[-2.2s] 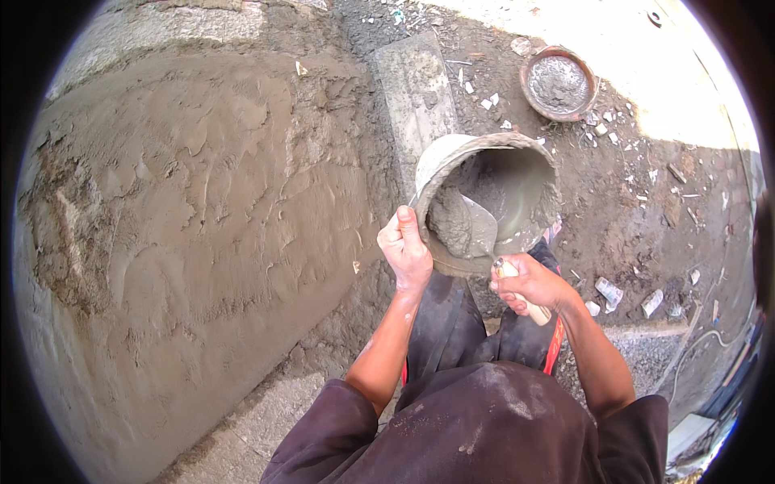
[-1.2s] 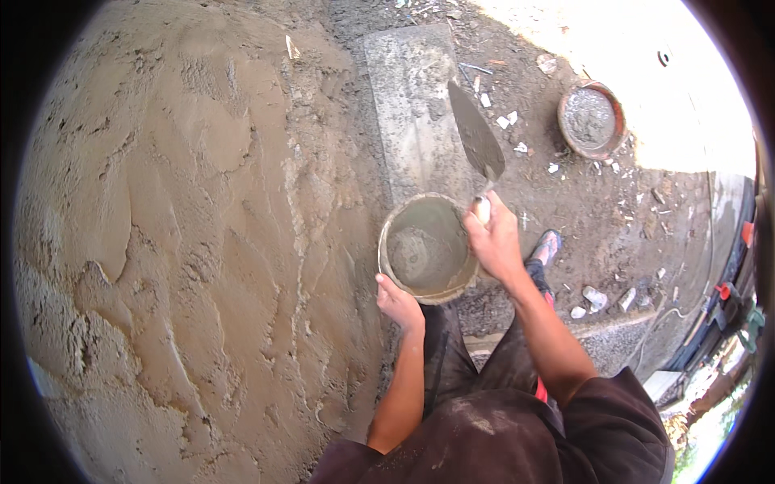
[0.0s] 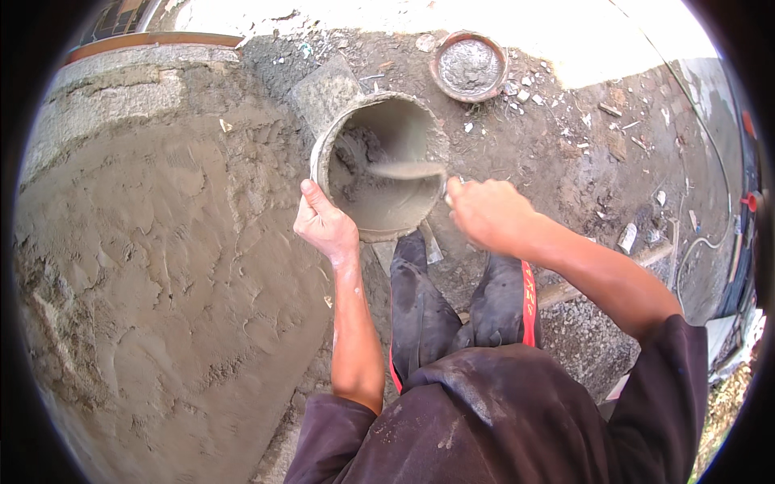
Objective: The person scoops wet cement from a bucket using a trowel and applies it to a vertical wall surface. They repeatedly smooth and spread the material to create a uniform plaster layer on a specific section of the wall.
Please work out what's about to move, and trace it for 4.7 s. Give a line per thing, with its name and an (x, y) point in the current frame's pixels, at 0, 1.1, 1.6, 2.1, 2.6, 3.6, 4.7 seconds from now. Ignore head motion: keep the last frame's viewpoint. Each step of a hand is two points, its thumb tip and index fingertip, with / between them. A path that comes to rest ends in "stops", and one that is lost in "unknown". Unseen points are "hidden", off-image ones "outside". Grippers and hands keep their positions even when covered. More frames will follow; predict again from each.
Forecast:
steel trowel with wooden handle: (409, 171) (354, 223) (341, 166) (325, 104) (312, 112) (237, 149) (284, 106)
pale green bucket: (379, 166) (343, 192) (339, 194) (339, 204) (363, 210) (386, 196) (362, 211)
left hand: (305, 179)/(330, 203) (258, 229)/(285, 250) (297, 222)/(321, 222) (323, 227)/(340, 228) (356, 242)/(366, 250) (378, 241)/(379, 240) (368, 230)/(371, 238)
right hand: (462, 202)/(472, 197) (386, 254)/(396, 256) (361, 191)/(361, 202) (317, 128)/(321, 131) (313, 132)/(316, 133) (237, 170)/(241, 170) (280, 147)/(287, 139)

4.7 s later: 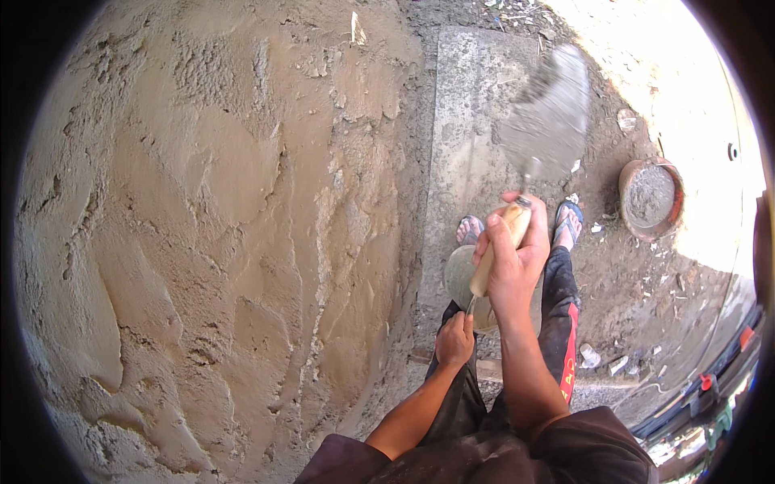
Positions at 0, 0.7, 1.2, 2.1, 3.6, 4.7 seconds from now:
steel trowel with wooden handle: (541, 139) (425, 145) (359, 194) (374, 233) (335, 283) (394, 165)
pale green bucket: (467, 281) (473, 284) (496, 281) (486, 290) (463, 327) (458, 329)
left hand: (470, 316)/(465, 321) (472, 322)/(466, 329) (468, 326)/(464, 329) (470, 330)/(466, 327) (448, 359)/(441, 350) (455, 346)/(454, 350)
right hand: (488, 211)/(500, 198) (422, 170)/(421, 174) (379, 240)/(377, 239) (381, 271)/(384, 270) (363, 330)/(369, 319) (389, 192)/(393, 198)

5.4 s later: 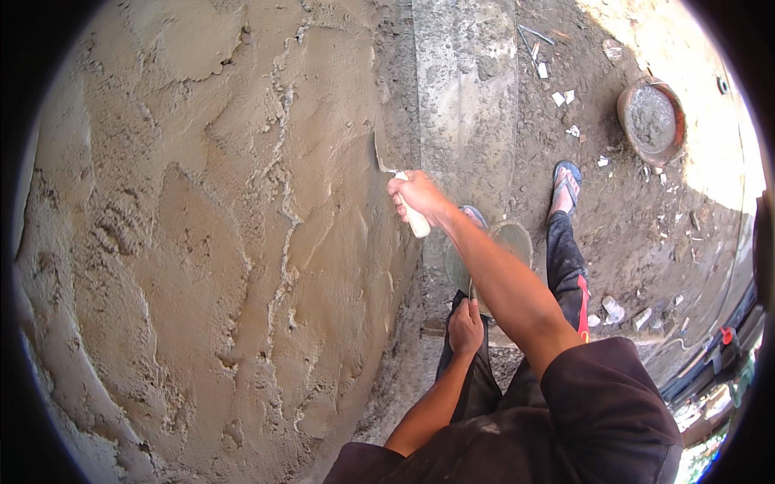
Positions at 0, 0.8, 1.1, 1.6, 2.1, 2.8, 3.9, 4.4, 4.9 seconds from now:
steel trowel with wooden handle: (387, 165) (466, 303) (669, 265) (673, 219) (702, 113) (660, 113) (631, 164) (632, 173) (617, 163)
pale green bucket: (503, 252) (512, 246) (564, 171) (625, 28) (632, 47) (632, 47) hidden hidden hidden
left hand: (474, 300)/(473, 306) (487, 275)/(488, 277) (526, 207)/(522, 203) (617, 104)/(602, 107) (609, 144)/(593, 148) (549, 317)/(532, 311) (497, 331)/(489, 323) (506, 339)/(500, 332) (501, 341)/(495, 334)
right hand: (388, 186)/(393, 189) (487, 361)/(490, 355) (654, 294)/(652, 297) (671, 257)/(671, 252) (697, 123)/(694, 125) (677, 162)/(674, 165) (643, 201)/(650, 201) (632, 204)/(640, 205) (625, 195)/(629, 189)

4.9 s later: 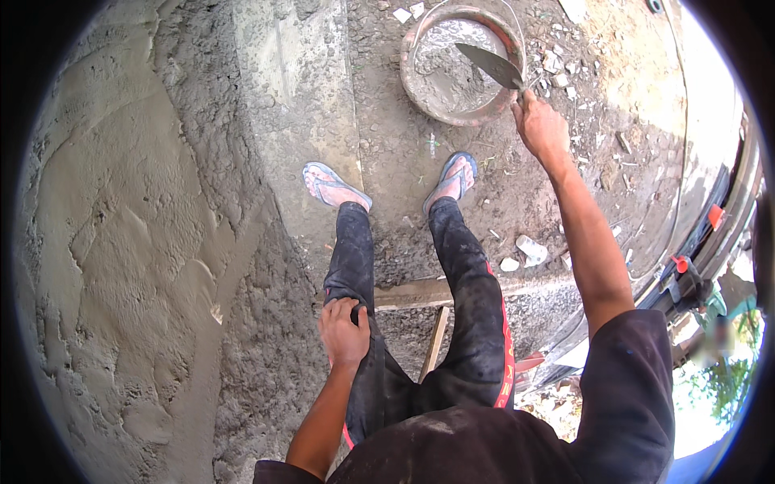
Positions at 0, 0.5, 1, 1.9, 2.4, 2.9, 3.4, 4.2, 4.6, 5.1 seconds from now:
steel trowel with wooden handle: (494, 68) (468, 85) (466, 137) (498, 71) (467, 93) (470, 136) (375, 156) (442, 71) (470, 80) (396, 115)
left hand: (363, 310)/(355, 303) (360, 307)/(353, 300) (346, 338)/(330, 321) (340, 332)/(329, 323) (355, 327)/(344, 317) (324, 330)/(314, 321) (336, 329)/(325, 320) (372, 326)/(362, 317) (347, 324)/(338, 315) (307, 319)/(300, 311)
right hand: (510, 105)/(520, 98) (459, 116)/(464, 124) (459, 175)/(462, 186) (519, 113)/(530, 111) (470, 130)/(475, 135) (434, 179)/(438, 185) (381, 223)/(399, 215) (446, 106)/(450, 112) (466, 123)/(470, 131) (363, 151)/(377, 150)

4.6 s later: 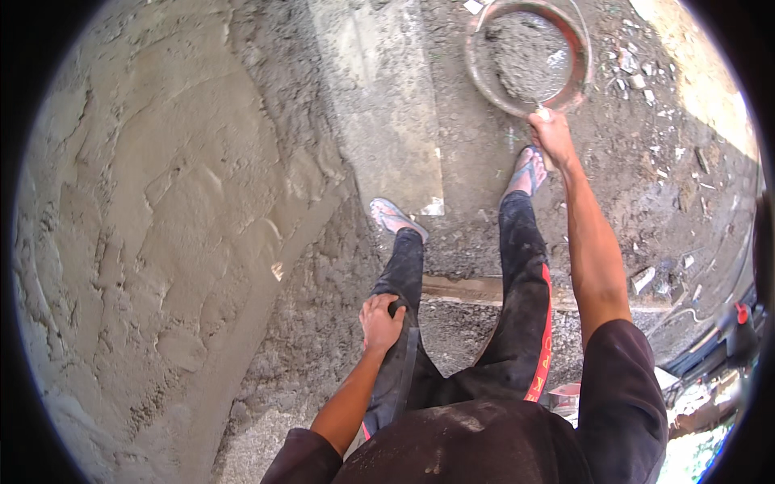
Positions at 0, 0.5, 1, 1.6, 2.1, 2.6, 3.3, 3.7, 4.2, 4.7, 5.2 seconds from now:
steel trowel with wooden handle: (528, 75) (459, 110) (535, 68) (510, 64) (541, 91) (316, 145) (509, 61) (500, 70) (536, 59) (269, 149) (536, 49)
left hand: (400, 311)/(393, 301) (363, 300)/(358, 292) (389, 315)/(384, 306) (415, 306)/(406, 297) (386, 298)/(379, 289) (375, 302)/(368, 293) (408, 318)/(399, 310) (412, 314)/(402, 306) (403, 298)/(394, 286) (377, 290)/(369, 279) (399, 288)/(392, 275)
right hand: (527, 119)/(531, 127) (429, 144)/(443, 145) (562, 112)/(575, 113) (508, 94)/(514, 99) (530, 131)/(536, 140) (325, 190)/(337, 180) (549, 96)/(555, 91) (497, 109)/(503, 113) (526, 105)/(530, 113) (281, 194)/(289, 182) (553, 77)/(558, 77)

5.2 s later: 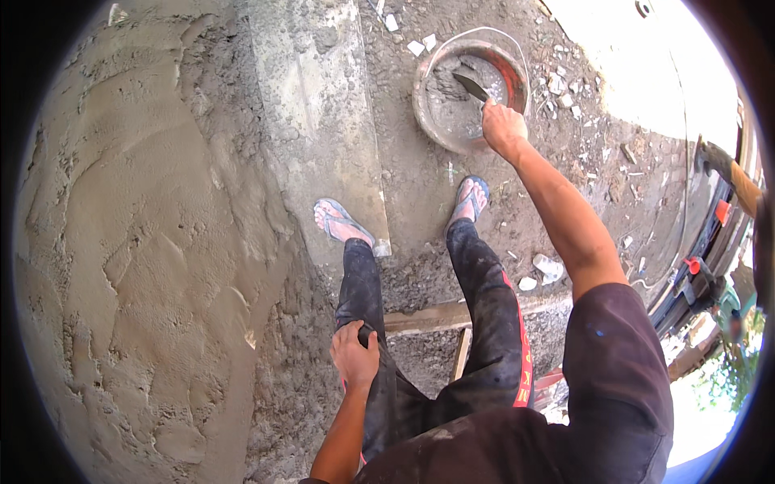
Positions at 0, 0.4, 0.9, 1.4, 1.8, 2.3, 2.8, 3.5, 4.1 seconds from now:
steel trowel with wooden handle: (473, 88) (441, 103) (468, 112) (253, 173) (489, 90) (489, 96) (464, 105) (227, 179) (452, 96)
left hand: (371, 335)/(361, 324) (360, 334)/(351, 327) (346, 326)/(338, 317) (327, 328)/(319, 317) (349, 334)/(340, 321) (365, 319)/(357, 307) (345, 323)/(340, 313) (321, 320)/(314, 309) (361, 332)/(352, 321)
right hand: (490, 114)/(494, 112) (438, 136)/(438, 139) (460, 160)/(465, 166) (262, 200)/(272, 191) (506, 123)/(511, 120) (479, 125)/(487, 124) (457, 143)/(464, 151) (245, 195)/(255, 182) (481, 122)/(485, 121)

